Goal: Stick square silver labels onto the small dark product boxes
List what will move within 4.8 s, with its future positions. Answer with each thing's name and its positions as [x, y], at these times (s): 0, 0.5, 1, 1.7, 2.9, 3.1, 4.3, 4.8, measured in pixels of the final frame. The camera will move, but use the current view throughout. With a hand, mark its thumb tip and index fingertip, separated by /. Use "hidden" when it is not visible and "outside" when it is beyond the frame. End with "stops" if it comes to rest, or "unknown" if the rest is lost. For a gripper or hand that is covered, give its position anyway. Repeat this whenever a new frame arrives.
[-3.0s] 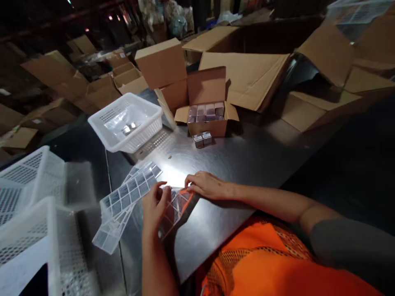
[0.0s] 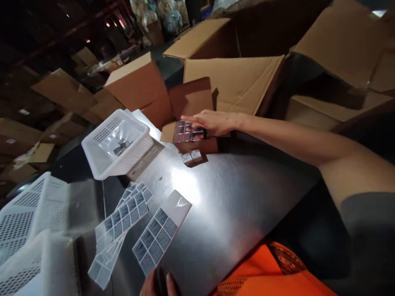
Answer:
small dark product box: [199, 132] [200, 128] [205, 145] [190, 216] [171, 223] [172, 223] [169, 221] [194, 145]
square silver label: hidden [170, 86] [172, 95] [158, 170] [168, 228] [168, 228] [170, 222] hidden
right hand: [203, 132]/[181, 116] [203, 130]/[177, 86] [210, 139]/[175, 94] [195, 213]/[165, 166] [165, 230]/[171, 191] [166, 230]/[172, 191] [166, 223]/[175, 185] [187, 157]/[188, 136]

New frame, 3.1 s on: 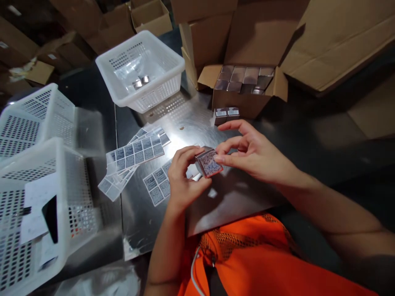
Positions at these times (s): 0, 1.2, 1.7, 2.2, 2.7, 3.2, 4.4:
sheet of square silver labels: [167, 179] [167, 179] [167, 179] [167, 179] [167, 179] [181, 176] [178, 179]
small dark product box: [209, 163] [208, 160] [270, 82] [252, 84] hidden hidden hidden
small dark product box: [220, 116] [220, 116] [220, 116] [220, 116] [220, 116] [220, 116] [188, 157]
left hand: [210, 170]/[204, 151] [210, 169]/[202, 150] [213, 171]/[207, 145] [199, 159]/[192, 142] [158, 152]/[157, 145] [168, 153]/[169, 155] [189, 172]/[176, 154]
right hand: [215, 163]/[218, 131] [210, 158]/[223, 126] [258, 95]/[261, 71] [240, 92]/[247, 87] [183, 161]/[174, 149] [184, 166]/[185, 168] [185, 158]/[192, 150]

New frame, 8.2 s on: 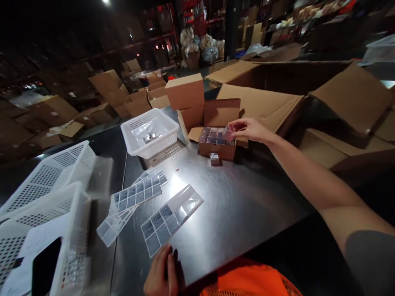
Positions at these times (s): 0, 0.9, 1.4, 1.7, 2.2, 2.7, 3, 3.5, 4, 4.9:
sheet of square silver labels: [172, 219] [172, 219] [172, 219] [172, 219] [172, 219] [172, 219] [169, 215] [169, 213] [173, 207] [163, 215]
small dark product box: [229, 133] [201, 176] [162, 216] [161, 217] [176, 227] [183, 223] [175, 247] [163, 235] [154, 216] [163, 215]
left hand: [168, 254]/[171, 246] [181, 220]/[169, 205] [169, 226]/[154, 203] [167, 231]/[151, 208] [190, 230]/[173, 207] [196, 227]/[177, 208] [185, 249]/[170, 234] [169, 242]/[155, 231] [157, 219]/[152, 214] [170, 224]/[151, 209]
right hand: [228, 137]/[229, 132] [207, 177]/[195, 167] [160, 207]/[158, 201] [160, 221]/[154, 202] [181, 231]/[177, 211] [188, 219]/[175, 209] [195, 205]/[189, 194] [179, 215]/[178, 209] [179, 212]/[179, 207] [175, 205]/[180, 195]

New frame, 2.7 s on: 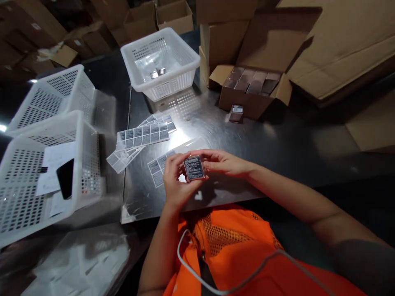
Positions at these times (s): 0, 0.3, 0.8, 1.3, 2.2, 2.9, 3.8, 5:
sheet of square silver labels: [165, 166] [178, 160] [177, 159] [182, 154] [171, 159] stops
small dark product box: [194, 169] [181, 186] [170, 175] [162, 157] [173, 157] [190, 163] [190, 162] [197, 173]
square silver label: hidden hidden hidden hidden [195, 155] [192, 162] [191, 161] [198, 173]
left hand: [207, 175]/[190, 154] [190, 189]/[177, 176] [176, 181]/[162, 170] [166, 161]/[160, 156] [180, 167]/[160, 150] [199, 176]/[178, 157] [199, 175]/[178, 156] [208, 189]/[187, 161]
right hand: [201, 166]/[185, 155] [207, 156]/[201, 144] [186, 162]/[185, 157] [187, 159]/[187, 156] [194, 147]/[197, 139] [192, 158]/[197, 134] [192, 158]/[197, 135] [197, 168]/[185, 146]

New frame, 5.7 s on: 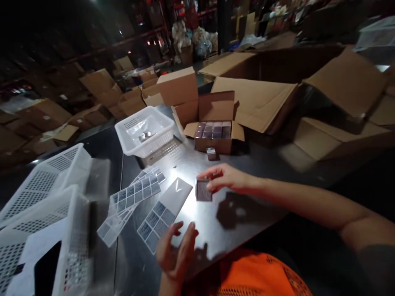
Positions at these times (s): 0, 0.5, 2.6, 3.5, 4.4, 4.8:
small dark product box: [204, 189] [226, 125] hidden hidden hidden hidden
small dark product box: [212, 154] [212, 154] [212, 154] [176, 187] [161, 198] [171, 202]
square silver label: hidden hidden [166, 165] [171, 149] [153, 183] [158, 191]
left hand: [183, 226]/[190, 222] [162, 237]/[158, 238] unknown
right hand: [206, 185]/[198, 176] [227, 128]/[224, 124] [172, 169]/[170, 163] [176, 190]/[175, 149] [163, 199]/[160, 186] [160, 185]/[168, 179]

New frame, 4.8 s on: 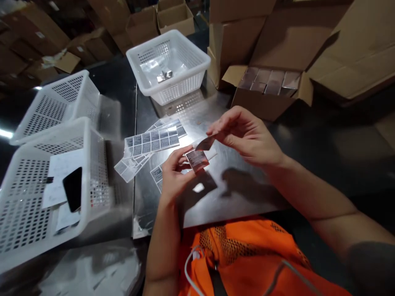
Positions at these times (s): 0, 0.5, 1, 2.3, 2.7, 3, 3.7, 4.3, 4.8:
small dark product box: [197, 160] [200, 160] [199, 159] [162, 142] [161, 143] [161, 143] [192, 161] stops
square silver label: [204, 143] [201, 159] [200, 159] [162, 140] [161, 141] [161, 141] hidden hidden hidden
square silver label: hidden hidden hidden hidden [180, 168] [190, 169] [203, 165] [197, 162] [195, 162]
left hand: [203, 169]/[192, 148] [203, 169]/[194, 149] [204, 170]/[194, 149] [169, 143]/[162, 145] [170, 145]/[162, 146] [170, 145]/[162, 147] [197, 172]/[182, 153] stops
right hand: [215, 135]/[219, 130] [203, 154]/[204, 132] [202, 155]/[203, 132] [185, 170]/[182, 168] [185, 169]/[181, 165] [186, 173]/[186, 174] [205, 158]/[210, 134] [199, 159]/[208, 133] [197, 161]/[206, 135]

